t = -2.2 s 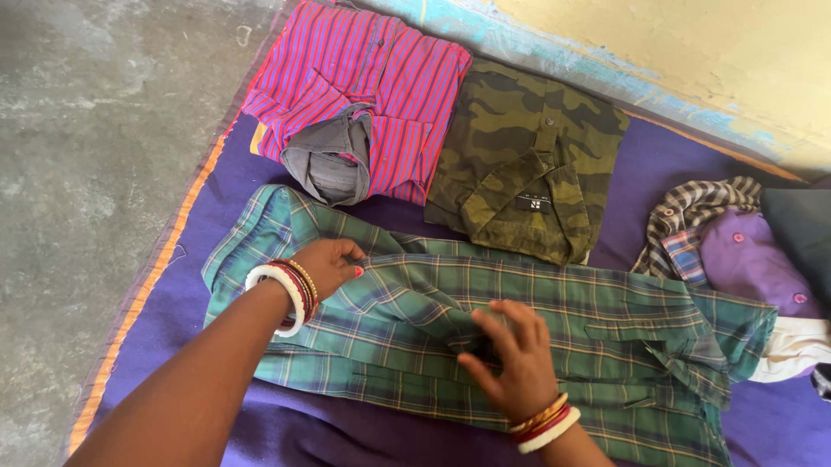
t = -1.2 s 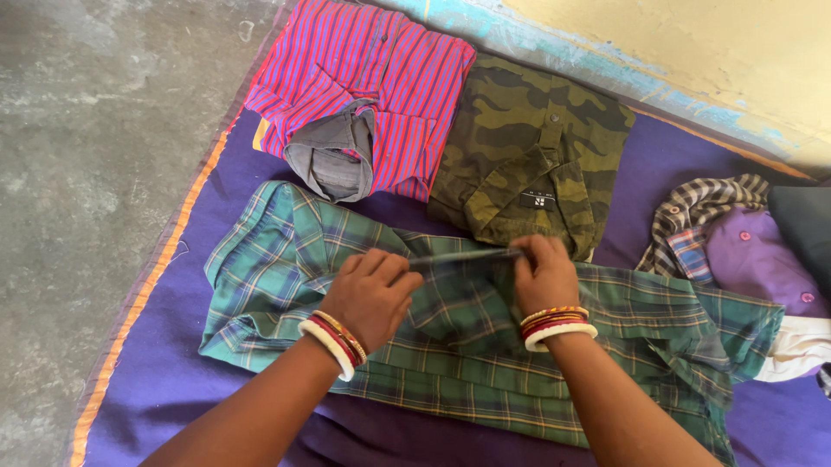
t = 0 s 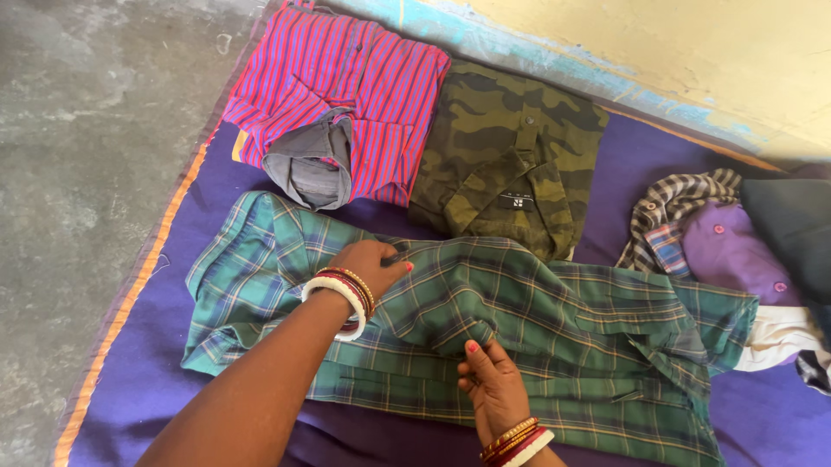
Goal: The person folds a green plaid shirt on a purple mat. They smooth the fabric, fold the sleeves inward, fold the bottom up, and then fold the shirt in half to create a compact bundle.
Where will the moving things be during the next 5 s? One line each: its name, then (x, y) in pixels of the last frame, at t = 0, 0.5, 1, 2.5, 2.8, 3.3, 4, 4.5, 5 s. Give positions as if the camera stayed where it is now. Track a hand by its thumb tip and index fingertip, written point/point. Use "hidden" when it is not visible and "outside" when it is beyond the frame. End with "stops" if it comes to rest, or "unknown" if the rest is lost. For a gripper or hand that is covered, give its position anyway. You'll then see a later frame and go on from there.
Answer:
green plaid shirt: (461, 331) (463, 329) (459, 328) (467, 332) (468, 329) (446, 327) (461, 332) (467, 355) (447, 341)
left hand: (412, 266)/(395, 262) (408, 244)/(392, 251) (353, 277)/(348, 246) (444, 384)/(467, 344) (437, 388)/(468, 360) (436, 364)/(423, 283) (425, 363)/(414, 280) (509, 370)/(511, 312) (532, 403)/(546, 386)
right hand: (473, 343)/(467, 340) (484, 364)/(470, 365) (446, 396)/(466, 381) (487, 287)/(491, 272) (500, 269)/(507, 264) (444, 316)/(454, 271) (553, 321)/(558, 282) (667, 390)/(641, 338) (606, 372)/(608, 336)

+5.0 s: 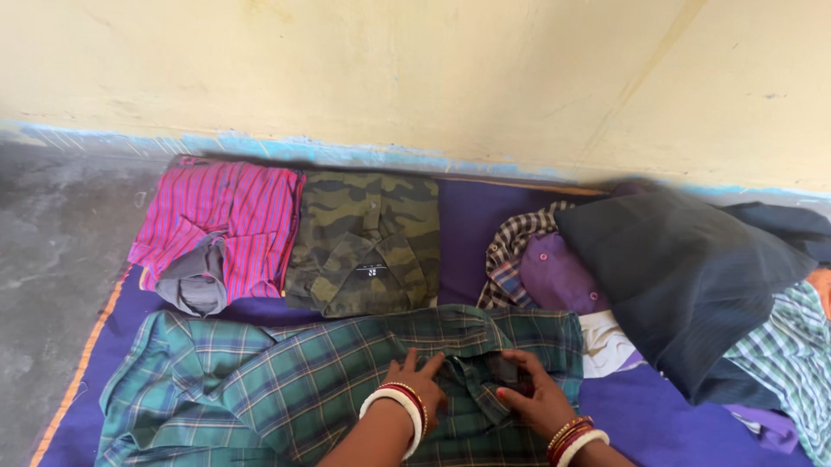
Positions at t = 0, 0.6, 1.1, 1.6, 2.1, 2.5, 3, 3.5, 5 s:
left hand: (423, 427)/(444, 412) (395, 415)/(411, 377) (376, 422)/(394, 401) (399, 425)/(398, 400) (399, 425)/(403, 400) (439, 417)/(460, 369) (439, 437)/(459, 375) stops
right hand: (498, 388)/(503, 356) (544, 370)/(549, 335) (562, 372)/(554, 336) (553, 378)/(553, 353) (514, 385)/(497, 352) (540, 356)/(505, 323) (529, 387)/(528, 369) (558, 335)/(566, 297) (555, 373)/(583, 350)

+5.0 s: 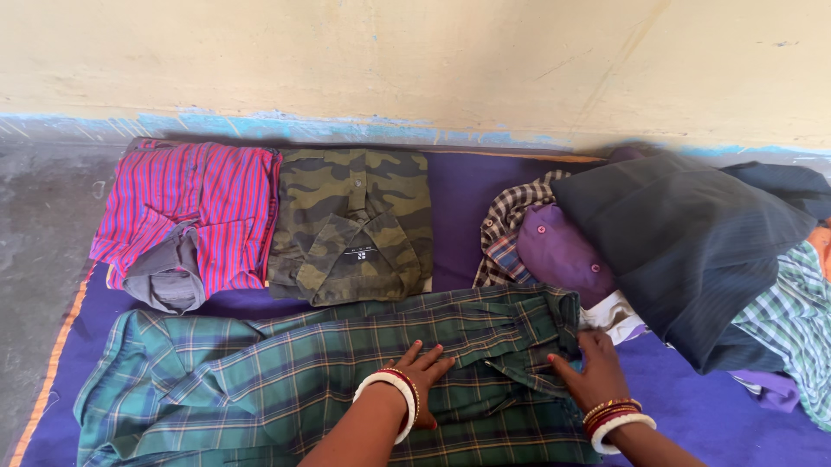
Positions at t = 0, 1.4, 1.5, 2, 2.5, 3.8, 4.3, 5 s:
green plaid shirt: (335, 381) (279, 392) (275, 389) (285, 383) (344, 393) (361, 404) stops
left hand: (435, 430)/(452, 361) (313, 339)/(324, 351) (329, 360)/(310, 355) (354, 415)/(326, 357) (397, 426)/(373, 360) (430, 423)/(417, 371) (421, 364)/(376, 314) (423, 361)/(409, 345)
right hand: (551, 354)/(578, 329) (404, 390)/(395, 350) (425, 374)/(424, 340) (430, 364)/(442, 354) (493, 382)/(497, 348) (515, 398)/(523, 333) (480, 341)/(471, 293) (462, 334)/(454, 312)

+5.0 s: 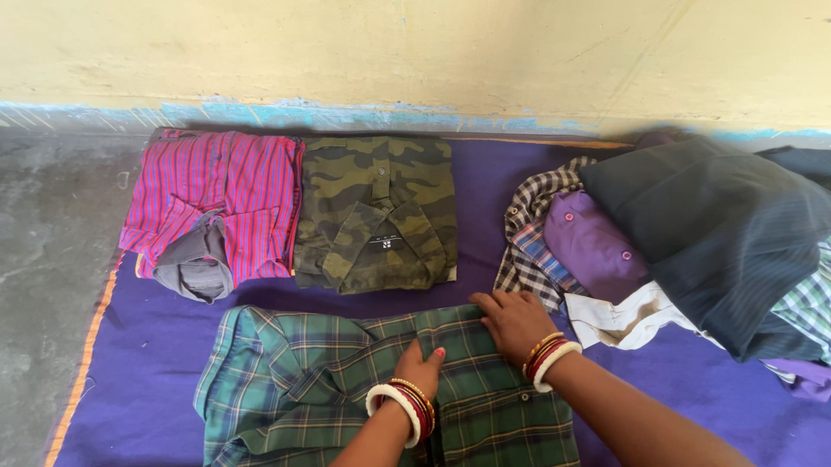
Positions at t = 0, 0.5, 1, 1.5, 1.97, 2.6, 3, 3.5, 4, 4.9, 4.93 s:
green plaid shirt: (387, 387) (385, 382) (384, 375) (379, 369) (383, 368) (380, 369) (377, 369) (380, 378) (389, 391) (459, 395) (457, 395)
left hand: (445, 347)/(429, 331) (490, 375)/(489, 320) (485, 378)/(468, 325) (484, 381)/(468, 328) (502, 393)/(481, 345) (502, 434)/(479, 348) (507, 442)/(479, 351) (505, 448)/(482, 349) (504, 412)/(483, 351) (552, 383)/(527, 349) (543, 379)/(522, 348)
right hand: (485, 320)/(475, 298) (494, 361)/(497, 316) (492, 358)/(500, 309) (495, 344)/(507, 297) (496, 373)/(501, 327) (520, 400)/(524, 348) (527, 397)/(531, 339) (534, 387)/(550, 349) (536, 392)/(538, 355) (595, 389)/(577, 334) (586, 390)/(568, 336)

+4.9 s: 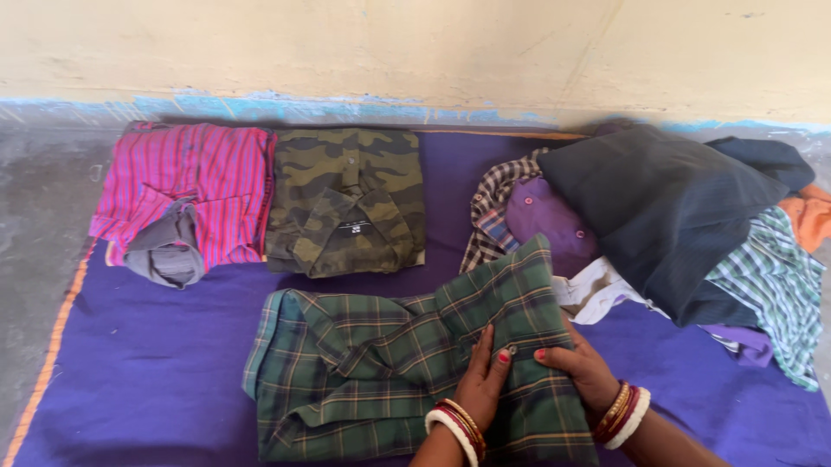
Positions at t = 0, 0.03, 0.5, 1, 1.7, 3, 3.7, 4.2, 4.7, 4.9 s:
green plaid shirt: (422, 370) (420, 369) (367, 363) (375, 365) (344, 366) (405, 357) (417, 355) (368, 355) (359, 359) (353, 356)
left hand: (506, 353)/(488, 327) (498, 350)/(483, 326) (357, 338)/(379, 347) (356, 363)/(328, 344) (288, 362)/(284, 350) (327, 354)/(273, 309) (333, 359)/(309, 307) (245, 359)/(204, 302) (348, 388)/(356, 342) (343, 422)/(364, 359)
right hand: (541, 354)/(528, 308) (533, 356)/(520, 310) (365, 382)/(369, 317) (425, 376)/(414, 339) (416, 387)/(404, 353) (520, 341)/(508, 319) (491, 340)/(493, 316) (496, 339)/(494, 318) (500, 358)/(509, 324) (504, 356)/(516, 320)

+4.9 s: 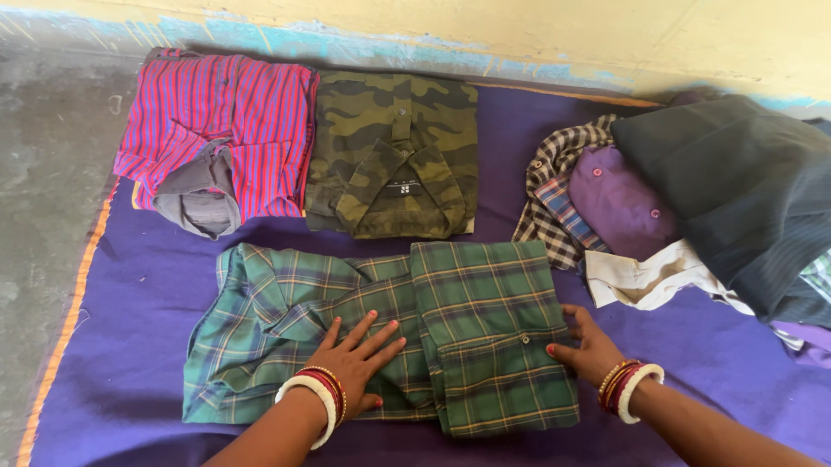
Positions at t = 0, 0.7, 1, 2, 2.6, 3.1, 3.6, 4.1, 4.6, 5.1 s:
left hand: (379, 407)/(402, 341) (396, 385)/(406, 353) (405, 412)/(414, 387) (452, 395)/(449, 382) (445, 390)/(437, 381) (449, 368)/(435, 374) (452, 350)/(441, 328) (442, 350)/(450, 324) (437, 363)/(441, 341) (443, 367)/(443, 328)
right hand: (549, 347)/(562, 308) (488, 441)/(462, 405) (482, 423)/(455, 403) (487, 414)/(481, 390) (489, 334)/(489, 331) (488, 352)/(472, 303) (486, 364)/(469, 314) (487, 377)/(463, 327) (538, 341)/(546, 295) (535, 346)/(537, 321)

